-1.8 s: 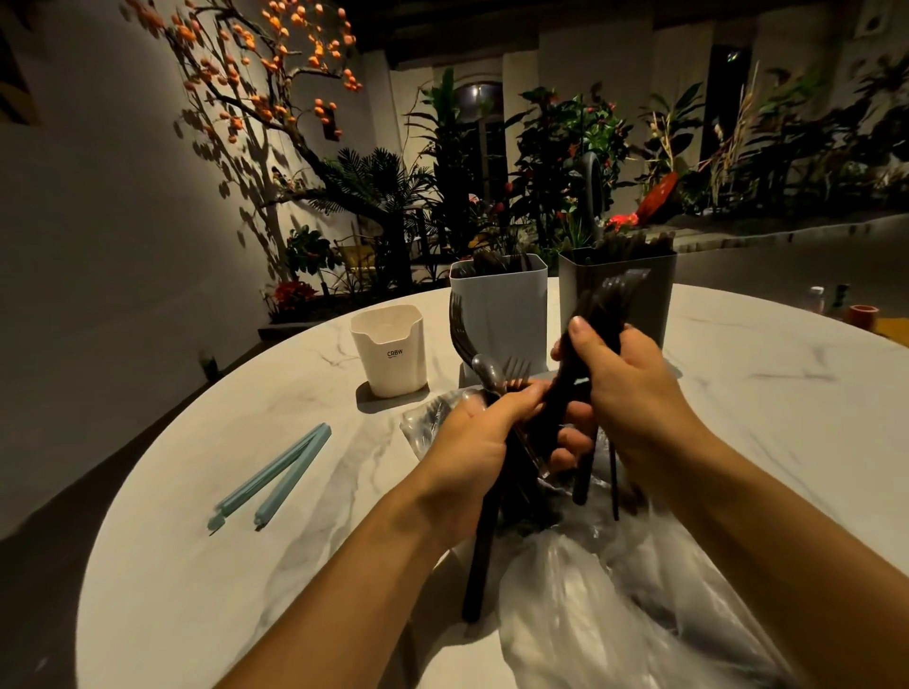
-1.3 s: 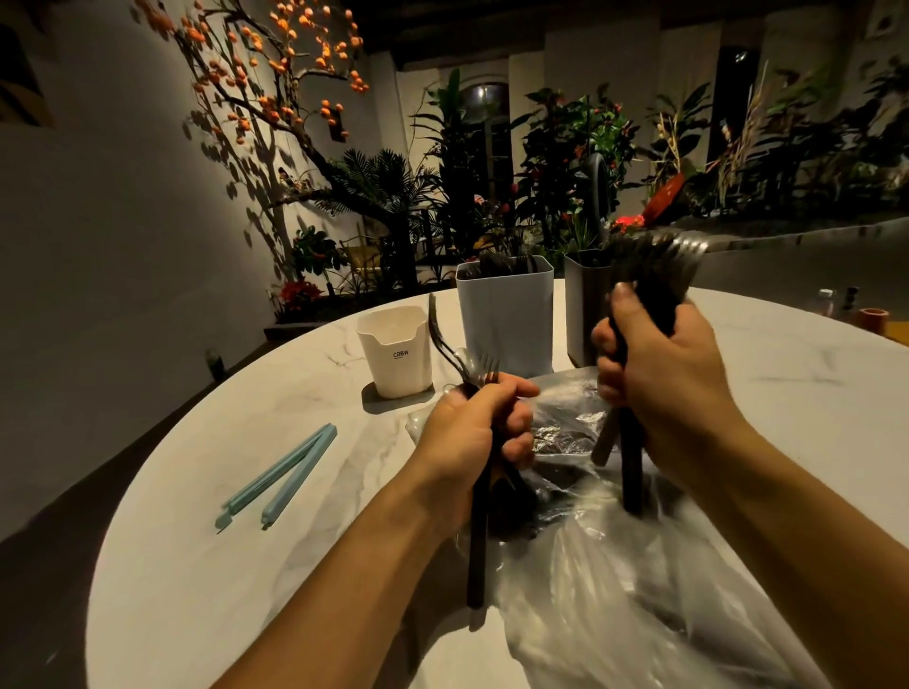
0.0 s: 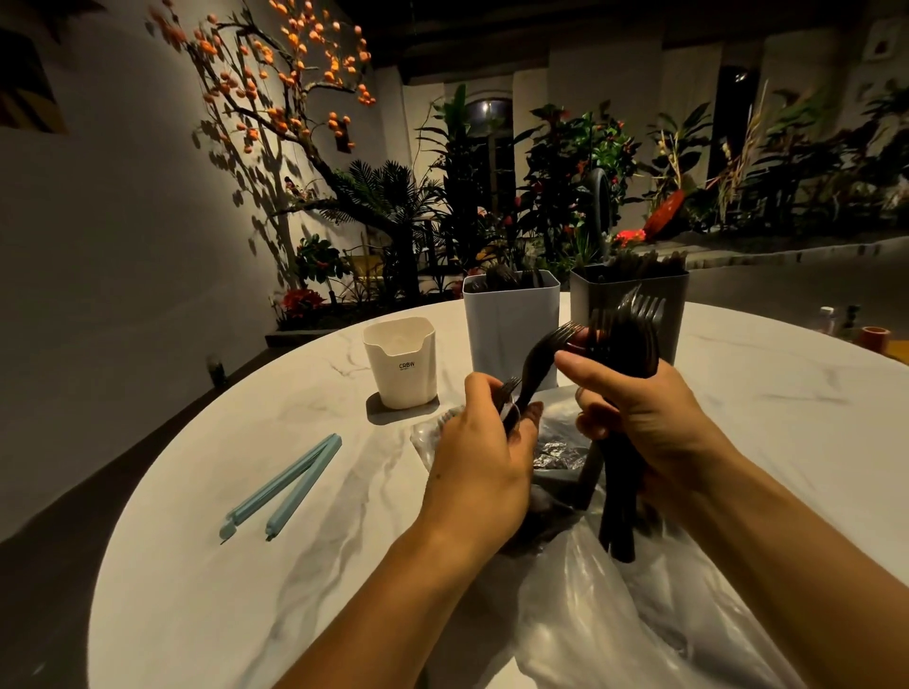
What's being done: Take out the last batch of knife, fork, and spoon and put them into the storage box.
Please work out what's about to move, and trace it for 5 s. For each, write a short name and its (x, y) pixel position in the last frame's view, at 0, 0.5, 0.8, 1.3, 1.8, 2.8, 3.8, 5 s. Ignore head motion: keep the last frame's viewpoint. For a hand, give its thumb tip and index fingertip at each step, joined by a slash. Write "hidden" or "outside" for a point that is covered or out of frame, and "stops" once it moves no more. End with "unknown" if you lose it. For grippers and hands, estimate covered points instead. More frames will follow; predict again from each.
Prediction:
bunch of black plastic forks: (622, 398) (628, 394) (635, 386) (618, 394) (676, 375) (570, 454) (570, 452) (614, 385)
few black plastic forks: (517, 412) (516, 476) (526, 487) (513, 487) (497, 519) (480, 483) (527, 467) hidden
small clear plastic spoon: hidden hidden hidden hidden hidden (424, 387) (436, 400) (504, 343)
left hand: (536, 407)/(515, 390) (575, 405)/(584, 458) (589, 436)/(589, 475) (574, 436)/(552, 469) (575, 450)/(564, 477) (426, 342)/(448, 391) (441, 366)/(461, 381) (535, 342)/(550, 341)
right hand: (557, 363)/(557, 344) (557, 359)/(556, 364) (569, 353)/(568, 352) (555, 358)/(560, 366) (662, 302)/(642, 322) (473, 452)/(486, 415) (501, 465)/(497, 416) (545, 369)/(554, 370)

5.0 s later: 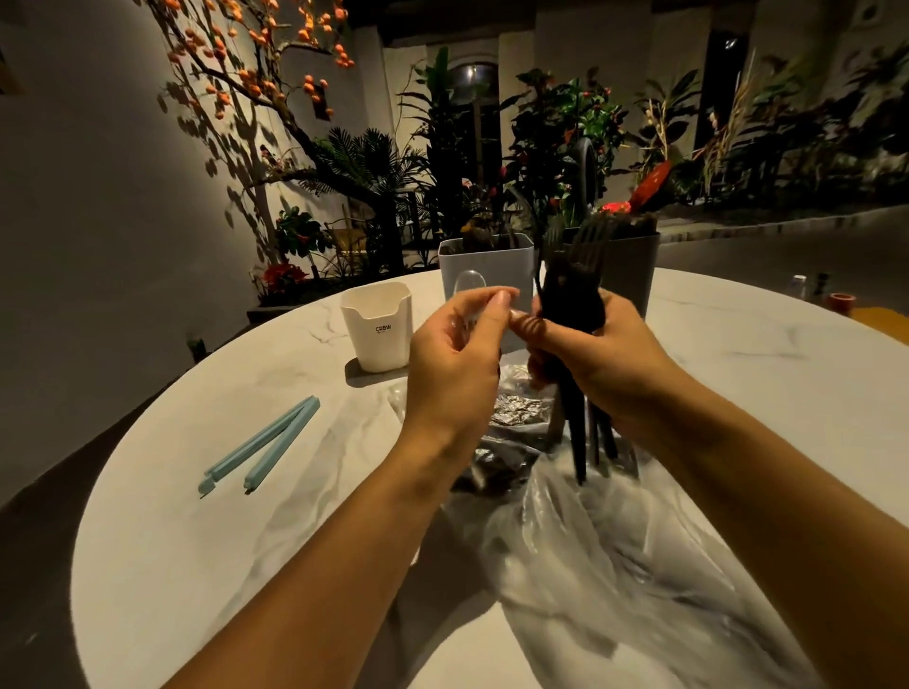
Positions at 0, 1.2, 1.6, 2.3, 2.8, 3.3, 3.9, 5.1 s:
bunch of black plastic forks: (577, 334) (585, 362) (599, 406) (606, 412) (618, 420) (580, 350) (541, 234) (501, 183)
small clear plastic spoon: (472, 296) (528, 220) hidden hidden hidden (555, 209) hidden hidden
left hand: (502, 294)/(517, 293) (604, 254)/(599, 267) (689, 343)/(626, 310) (593, 257)/(629, 299) (738, 313)/(653, 297) (650, 278)/(595, 250) (483, 124)/(506, 182) (470, 173)/(479, 194)
right hand: (511, 319)/(520, 321) (523, 432)/(553, 440) (519, 423)/(543, 423) (532, 431)/(538, 436) (541, 418)/(551, 420) (515, 360)/(510, 351) (486, 226)/(515, 251) (467, 196)/(494, 197)

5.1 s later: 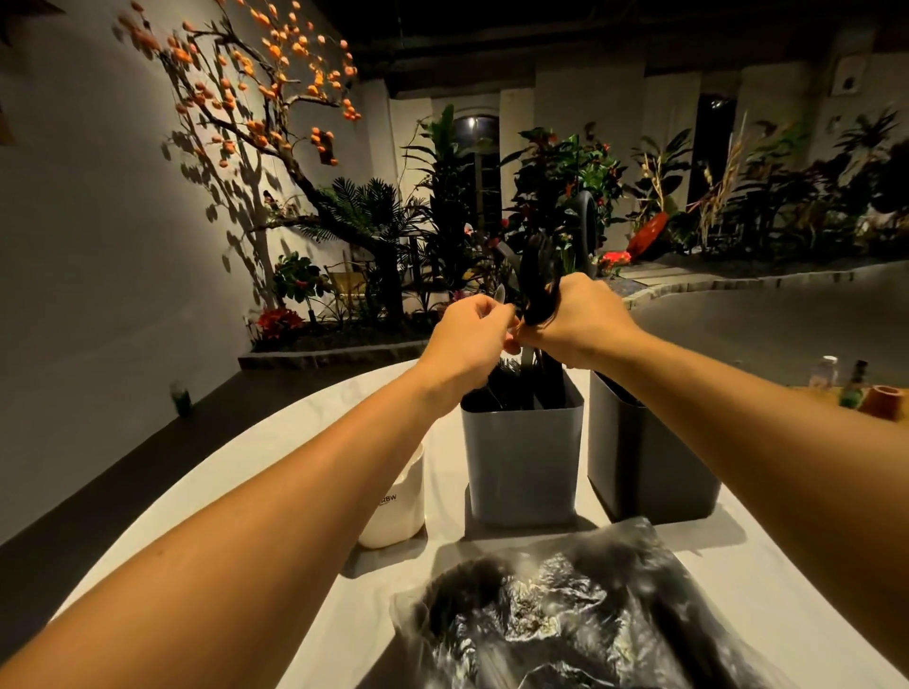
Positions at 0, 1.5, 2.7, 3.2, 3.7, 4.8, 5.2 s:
small clear plastic spoon: hidden hidden (367, 412) (374, 437) hidden hidden hidden
clear plastic cutlery bag: (568, 618) (568, 618) (568, 618) (568, 618) (568, 618) (568, 618) (580, 603)
left hand: (503, 306)/(512, 328) (390, 325)/(465, 403) (359, 387)/(361, 372) (370, 421)/(366, 418) (355, 407)/(376, 404) outside outside
right hand: (497, 331)/(530, 329) (390, 390)/(408, 405) (364, 373)/(367, 362) (369, 415)/(367, 411) (380, 427)/(373, 430) outside outside

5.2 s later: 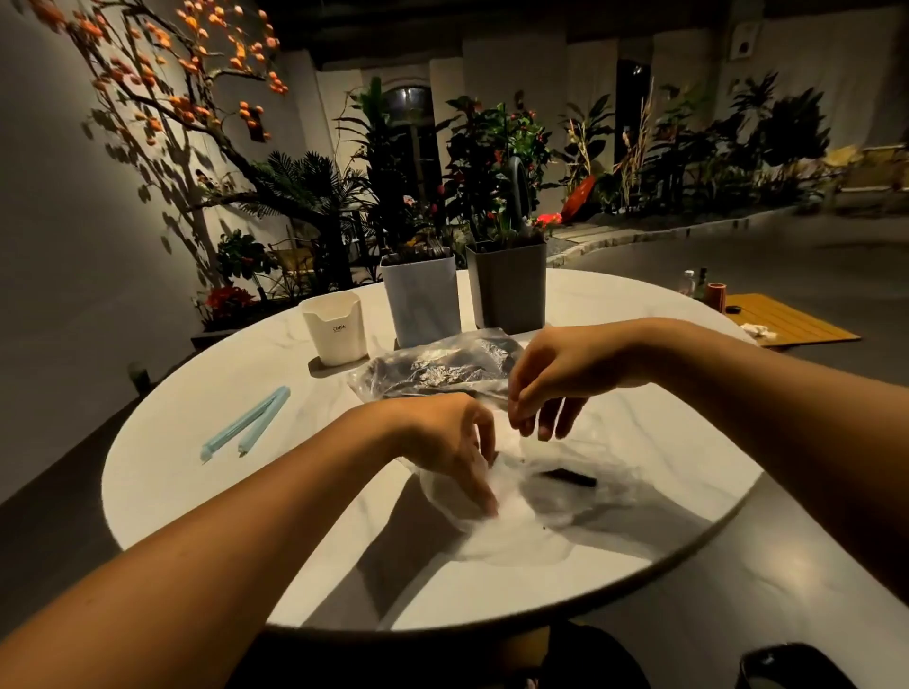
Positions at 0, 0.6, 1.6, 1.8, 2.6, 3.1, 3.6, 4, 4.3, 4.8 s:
clear plastic cutlery bag: (490, 433) (485, 405) (475, 413) (472, 418) (485, 433) (520, 457) (522, 455) (510, 441) (502, 426) (500, 414)
bunch of black plastic forks: hidden hidden hidden hidden hidden hidden hidden (509, 399) (535, 408) (588, 440)
left hand: (502, 503)/(497, 459) (471, 336)/(458, 336) (400, 316)/(433, 349) (412, 324)/(428, 356) (406, 382)/(393, 369) (412, 357)/(415, 332) (545, 359)/(529, 321) (482, 373)/(502, 339) (459, 365)/(467, 344) (498, 371)/(497, 319)
right hand: (513, 410)/(514, 423) (530, 390)/(498, 370) (480, 410)/(461, 376) (480, 418)/(463, 378) (444, 409)/(451, 387) (468, 399)/(470, 410) (501, 407)/(489, 400) (514, 413)/(508, 410) (545, 425)/(538, 435) (606, 456)/(595, 459)

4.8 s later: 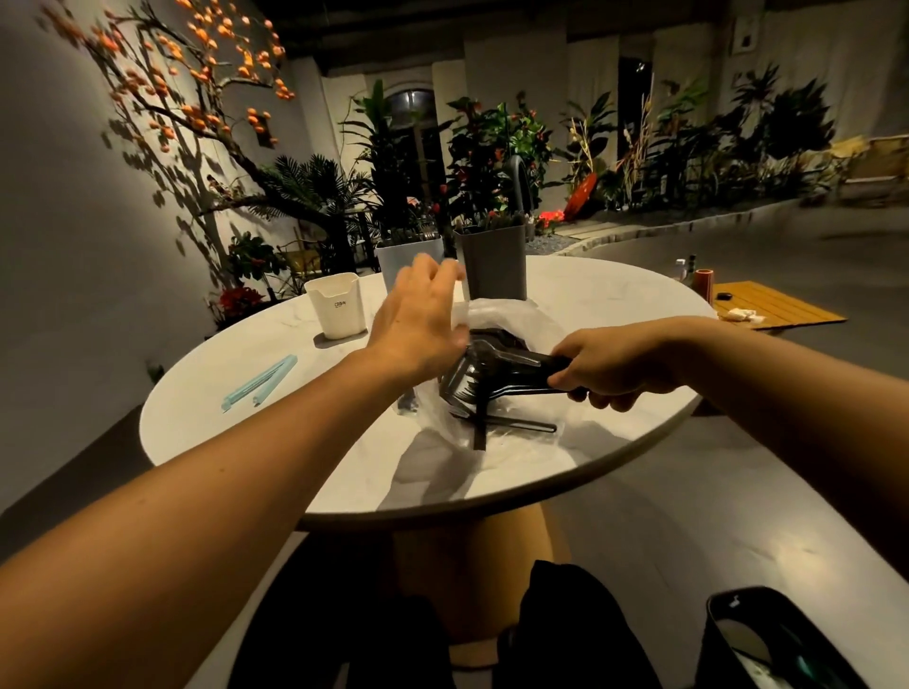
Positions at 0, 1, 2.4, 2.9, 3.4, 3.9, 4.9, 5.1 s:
clear plastic cutlery bag: (490, 386) (468, 387) (459, 381) (467, 382) (467, 381) (468, 381) (453, 376) (453, 376)
bunch of black plastic forks: (540, 372) (490, 373) (500, 369) (519, 368) (536, 370) (543, 367) (423, 219) (428, 254)
left hand: (465, 318)/(464, 275) (424, 353)/(438, 345) (453, 371)/(465, 333) (441, 372)/(453, 309) (438, 364)/(453, 332) (451, 344)/(450, 324) (378, 218)/(420, 234) (386, 255)/(423, 266)
right hand: (553, 382)/(547, 389) (498, 382)/(498, 383) (461, 363)/(464, 367) (475, 381)/(482, 375) (495, 382)/(497, 383) (491, 373)/(498, 381) (400, 202)/(395, 206) (411, 245)/(405, 235)

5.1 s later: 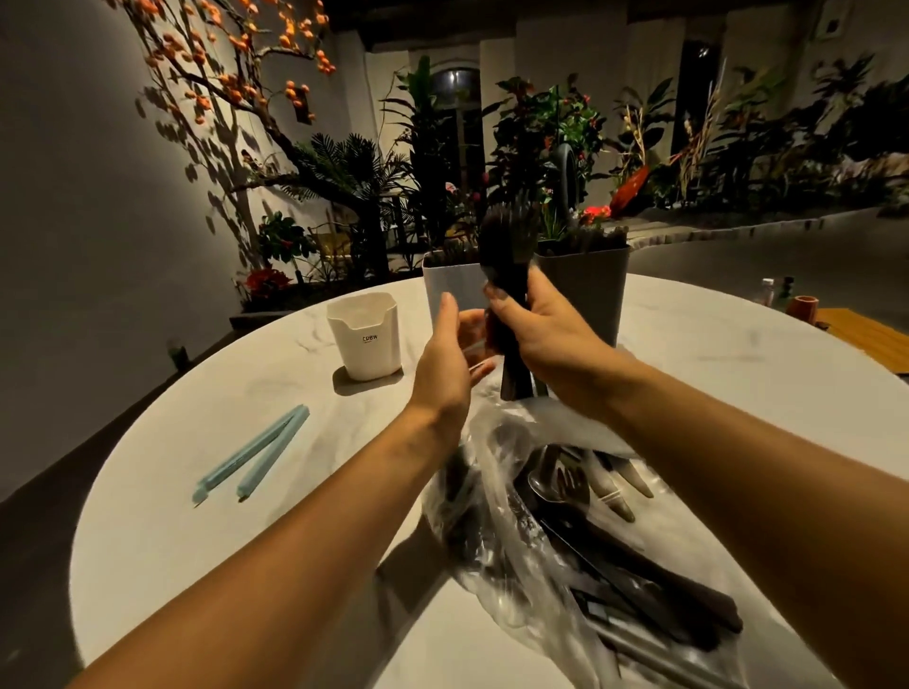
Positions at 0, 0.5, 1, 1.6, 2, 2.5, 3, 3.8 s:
bunch of black plastic forks: (511, 301) (495, 377) (479, 387) (481, 379) (457, 372) (467, 377) (474, 373) (514, 380)
left hand: (447, 297)/(497, 313) (509, 371)/(512, 353) (470, 359)/(506, 366) (487, 358)/(517, 361) (456, 346)/(492, 363) (478, 336)/(494, 380) (486, 339)/(517, 370) (504, 339)/(556, 382)
right hand: (487, 286)/(478, 269) (496, 411)/(472, 374) (483, 380)/(469, 397) (491, 368)/(481, 388) (490, 355)/(481, 377) (499, 341)/(489, 387) (487, 347)/(494, 387) (517, 321)/(485, 341)

